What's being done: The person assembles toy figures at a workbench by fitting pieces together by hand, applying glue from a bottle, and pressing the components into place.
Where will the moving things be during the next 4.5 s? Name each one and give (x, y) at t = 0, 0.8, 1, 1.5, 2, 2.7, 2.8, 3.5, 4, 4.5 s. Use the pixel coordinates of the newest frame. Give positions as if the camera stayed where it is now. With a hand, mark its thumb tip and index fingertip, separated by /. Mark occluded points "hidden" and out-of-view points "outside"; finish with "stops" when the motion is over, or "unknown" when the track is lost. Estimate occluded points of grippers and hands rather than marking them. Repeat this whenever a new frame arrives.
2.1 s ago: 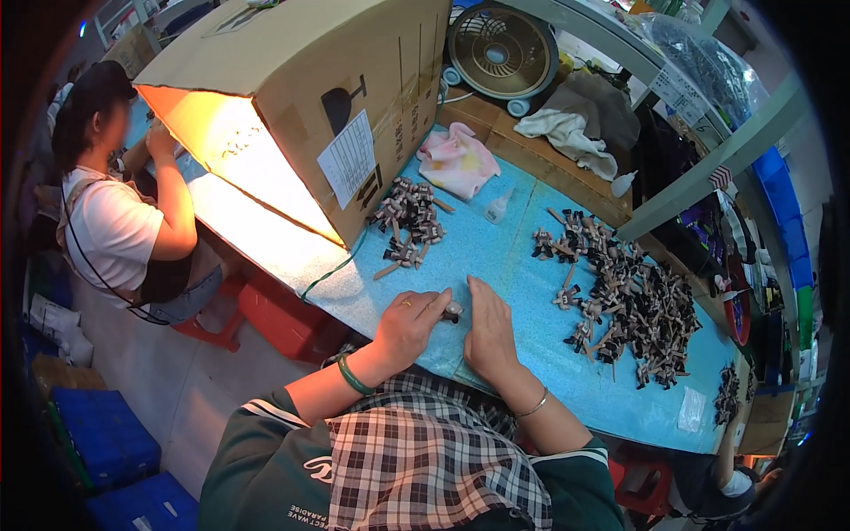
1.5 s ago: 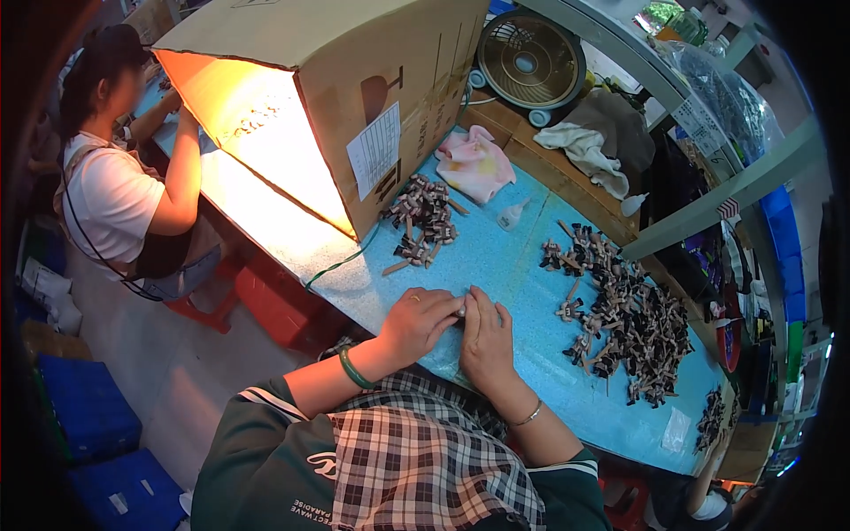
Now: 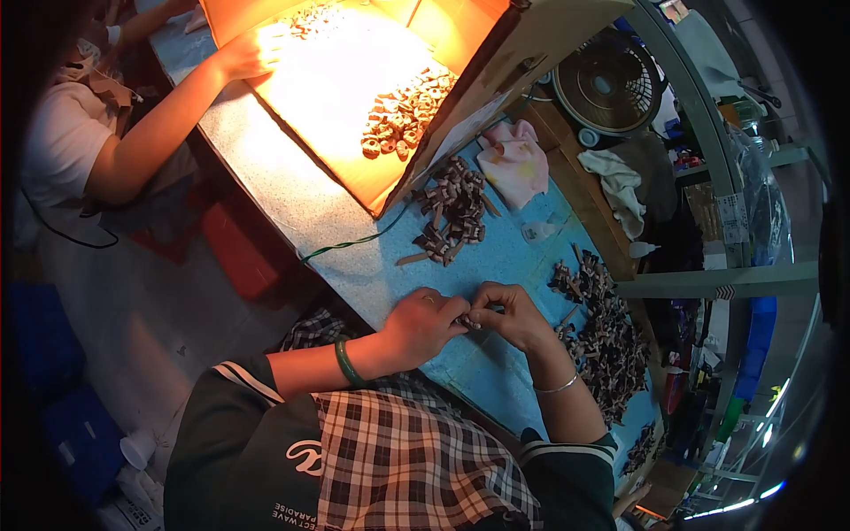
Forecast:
small grey and black toy figure: (469, 321) (469, 320) (467, 320) (475, 304) (468, 311) stops
left hand: (462, 333)/(462, 312) (455, 326)/(467, 306) (456, 326)/(469, 306) (474, 313)/(479, 296) (461, 319)/(471, 300) (453, 319)/(472, 305) (453, 318)/(473, 306) (454, 318)/(475, 308) (451, 319)/(471, 310) (446, 320)/(468, 313)
right hand: (467, 319)/(471, 318) (473, 337)/(482, 300) (468, 341)/(482, 304) (474, 319)/(488, 301) (472, 318)/(480, 304) (472, 318)/(480, 310) (472, 318)/(478, 311) (473, 324)/(476, 314) (479, 334)/(481, 312) (475, 335)/(478, 304)

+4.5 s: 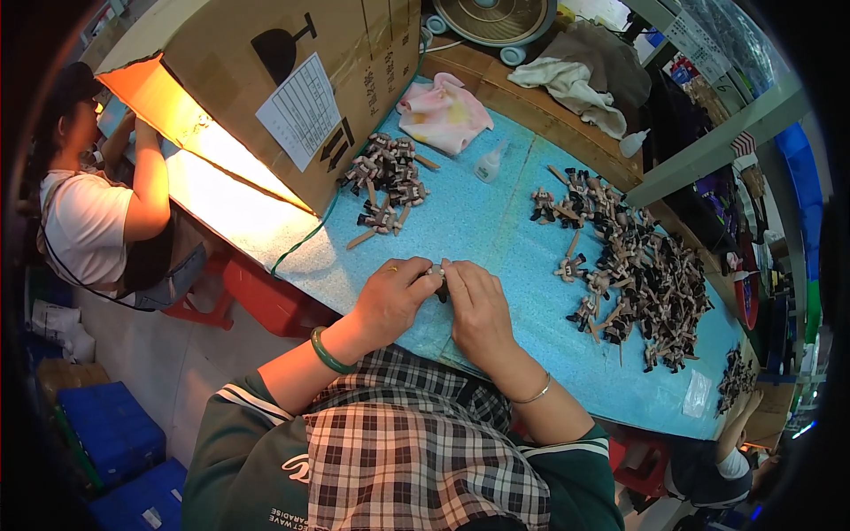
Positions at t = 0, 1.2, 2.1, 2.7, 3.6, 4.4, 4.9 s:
small grey and black toy figure: (441, 281) (428, 308) (444, 319) (447, 322) (452, 316) (453, 314) (466, 302)
left hand: (426, 291)/(438, 276) (423, 280)/(445, 285) (450, 292)/(462, 304) (458, 301)/(462, 307) (464, 335)/(460, 309) (464, 327)/(457, 308) (460, 301)/(470, 299)
right hand: (463, 298)/(445, 263) (448, 309)/(452, 299) (456, 320)/(461, 300) (453, 331)/(465, 307) (463, 339)/(459, 307) (462, 332)/(457, 303) (464, 316)/(461, 283)

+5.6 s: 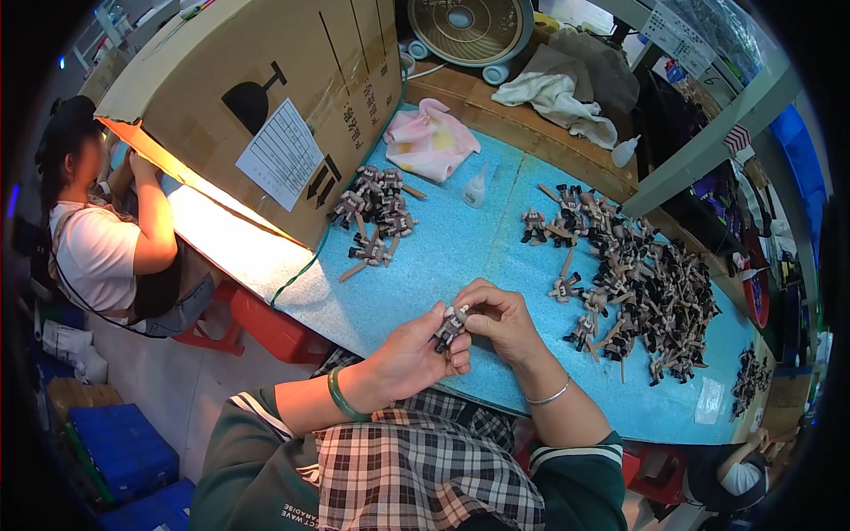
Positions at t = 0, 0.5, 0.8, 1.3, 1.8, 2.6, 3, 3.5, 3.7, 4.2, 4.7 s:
small grey and black toy figure: (449, 328) (450, 329) (452, 303) (456, 305) (451, 301) (450, 302) (449, 303) (446, 307) (452, 306) (451, 314) (447, 319)
left hand: (436, 301)/(462, 326) (436, 303)/(461, 328) (452, 311)/(453, 289) (446, 309)/(453, 289) (441, 311)/(453, 295) (436, 314)/(447, 299) (435, 316)/(445, 301) (435, 313)/(442, 287) (435, 311)/(441, 284) (441, 316)/(444, 298) (440, 317)/(444, 298)
right hand: (463, 321)/(456, 308) (461, 323)/(454, 309) (464, 314)/(464, 285) (465, 305)/(465, 292) (463, 302)/(463, 295) (463, 308)/(459, 300) (467, 315)/(460, 287) (463, 327)/(461, 290) (469, 317)/(465, 280) (474, 311)/(465, 281) (457, 321)/(458, 300)

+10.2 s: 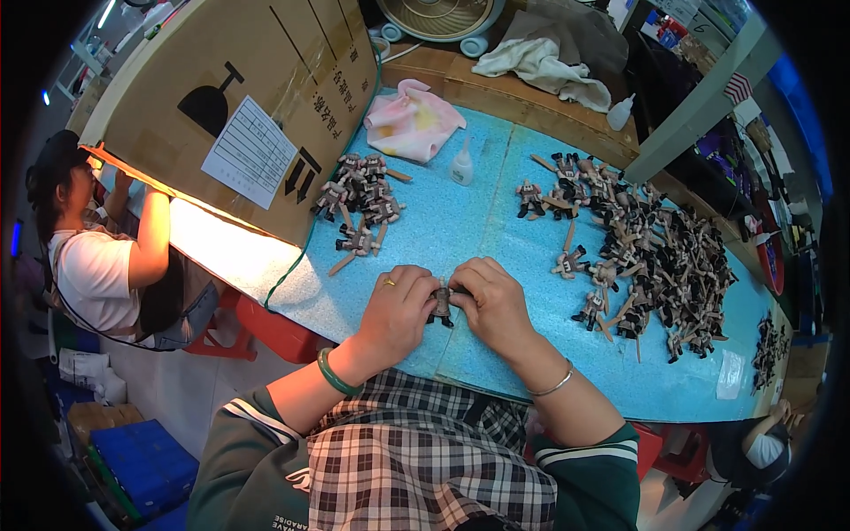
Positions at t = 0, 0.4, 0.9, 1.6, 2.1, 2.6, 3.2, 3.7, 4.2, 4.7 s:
small grey and black toy figure: (441, 304) (441, 304) (442, 304) (436, 301) (428, 312) (447, 324) (445, 344) (442, 337) (438, 308) (427, 318)
left hand: (429, 303)/(435, 284) (428, 303)/(435, 285) (428, 303)/(435, 283) (438, 317)/(429, 284) (425, 301)/(451, 292) (441, 311)/(468, 318) (444, 341)/(471, 331) (437, 321)/(466, 330) (444, 319)/(444, 289) (424, 300)/(435, 301)
right hand: (456, 298)/(458, 285) (455, 300)/(460, 286) (455, 299)/(457, 287) (453, 303)/(451, 274) (458, 298)/(447, 271) (454, 328)/(444, 310) (448, 360)/(441, 335) (448, 349)/(440, 327) (459, 294)/(445, 291) (452, 328)/(439, 308)

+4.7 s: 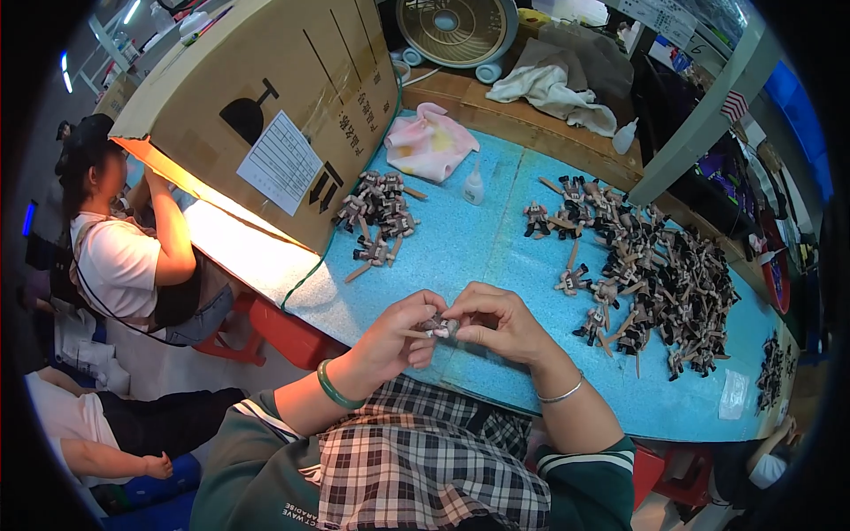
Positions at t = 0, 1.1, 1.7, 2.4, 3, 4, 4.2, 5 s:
small grey and black toy figure: (434, 327) (443, 344) (444, 343) (444, 343) (442, 333) (455, 333) (454, 334) (422, 299)
left hand: (432, 309)/(443, 311) (435, 326)/(446, 330) (433, 327)/(447, 331) (433, 326)/(447, 330) (432, 324)/(448, 321) (445, 344)/(447, 328) (446, 347)/(447, 330) (428, 307)/(422, 290)
right hand: (457, 337)/(446, 318) (451, 353)/(454, 338) (452, 354)/(455, 339) (452, 352)/(454, 337) (456, 347)/(450, 325) (462, 336)/(457, 322) (462, 338)/(458, 324) (497, 252)/(510, 220)

